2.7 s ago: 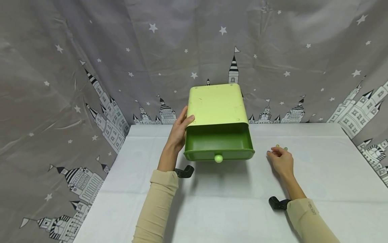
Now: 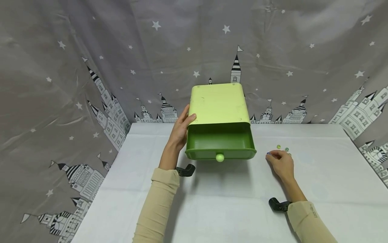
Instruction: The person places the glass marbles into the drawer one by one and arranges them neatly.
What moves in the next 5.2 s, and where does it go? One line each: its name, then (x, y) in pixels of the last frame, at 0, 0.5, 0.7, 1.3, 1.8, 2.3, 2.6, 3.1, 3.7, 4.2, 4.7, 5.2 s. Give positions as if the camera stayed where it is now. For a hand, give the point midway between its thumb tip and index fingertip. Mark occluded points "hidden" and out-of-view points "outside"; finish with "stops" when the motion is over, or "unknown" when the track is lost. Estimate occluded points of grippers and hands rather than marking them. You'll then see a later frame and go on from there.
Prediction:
blue glass marble: (268, 153) (269, 153) (269, 153) (268, 149) (268, 146) (266, 142) (264, 139) (254, 137) (245, 137) (244, 136) hidden hidden
right hand: (261, 154) (262, 154) (262, 154) (261, 149) (260, 146) (258, 144) (255, 140) (246, 139) (236, 139) (235, 139) (236, 139) (240, 140)

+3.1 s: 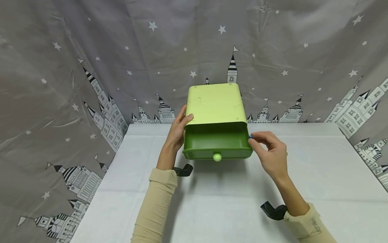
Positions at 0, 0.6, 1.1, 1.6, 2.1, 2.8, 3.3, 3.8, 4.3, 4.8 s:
blue glass marble: (250, 136) (241, 136) (240, 136) hidden hidden hidden hidden hidden hidden hidden
right hand: (243, 138) (233, 138) (232, 138) (233, 138) (237, 139) (256, 143) (268, 148) (278, 149) stops

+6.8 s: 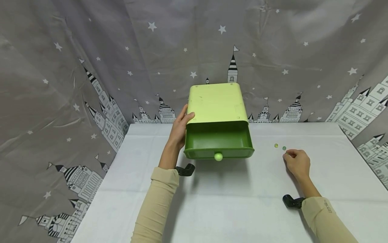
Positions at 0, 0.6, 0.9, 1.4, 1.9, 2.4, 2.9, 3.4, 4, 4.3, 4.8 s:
clear amber-green glass marble: hidden hidden (282, 154) (280, 150) (277, 145) (274, 139) (262, 143) (251, 143) (239, 133) hidden hidden
right hand: (279, 154) (278, 153) (277, 151) (274, 145) (268, 141) (264, 141) (252, 145) (240, 144) (230, 134) (232, 134) (236, 134)

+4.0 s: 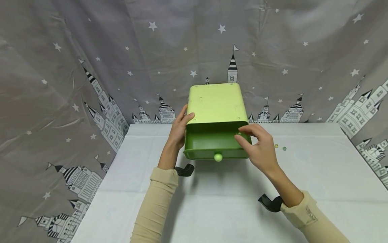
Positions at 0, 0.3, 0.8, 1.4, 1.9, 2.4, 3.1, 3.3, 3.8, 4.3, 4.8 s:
right hand: (230, 134) (232, 134) (235, 134) (236, 135) (248, 138) (263, 140) (281, 140) (282, 140) (279, 141) (278, 145) (277, 146)

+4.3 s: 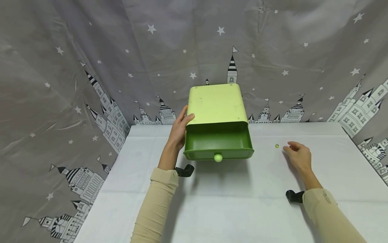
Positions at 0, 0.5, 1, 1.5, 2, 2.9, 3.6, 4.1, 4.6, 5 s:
teal-green glass marble: (284, 148) (284, 148) (285, 147) (285, 148) (284, 148) (283, 149) (280, 144) (269, 136) (256, 132) (241, 131)
right hand: (279, 145) (278, 146) (277, 148) (277, 149) (277, 149) (277, 149) (272, 145) (260, 137) (247, 133) (233, 132)

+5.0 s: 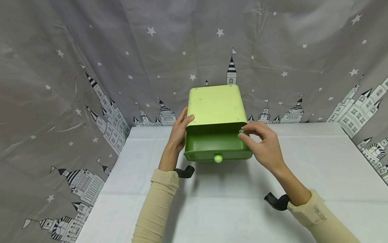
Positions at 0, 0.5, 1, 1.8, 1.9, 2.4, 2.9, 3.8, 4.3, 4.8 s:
right hand: (233, 133) (226, 136) (227, 135) (248, 130) (253, 128) (265, 130) (271, 134) (271, 142) (270, 145) (270, 147)

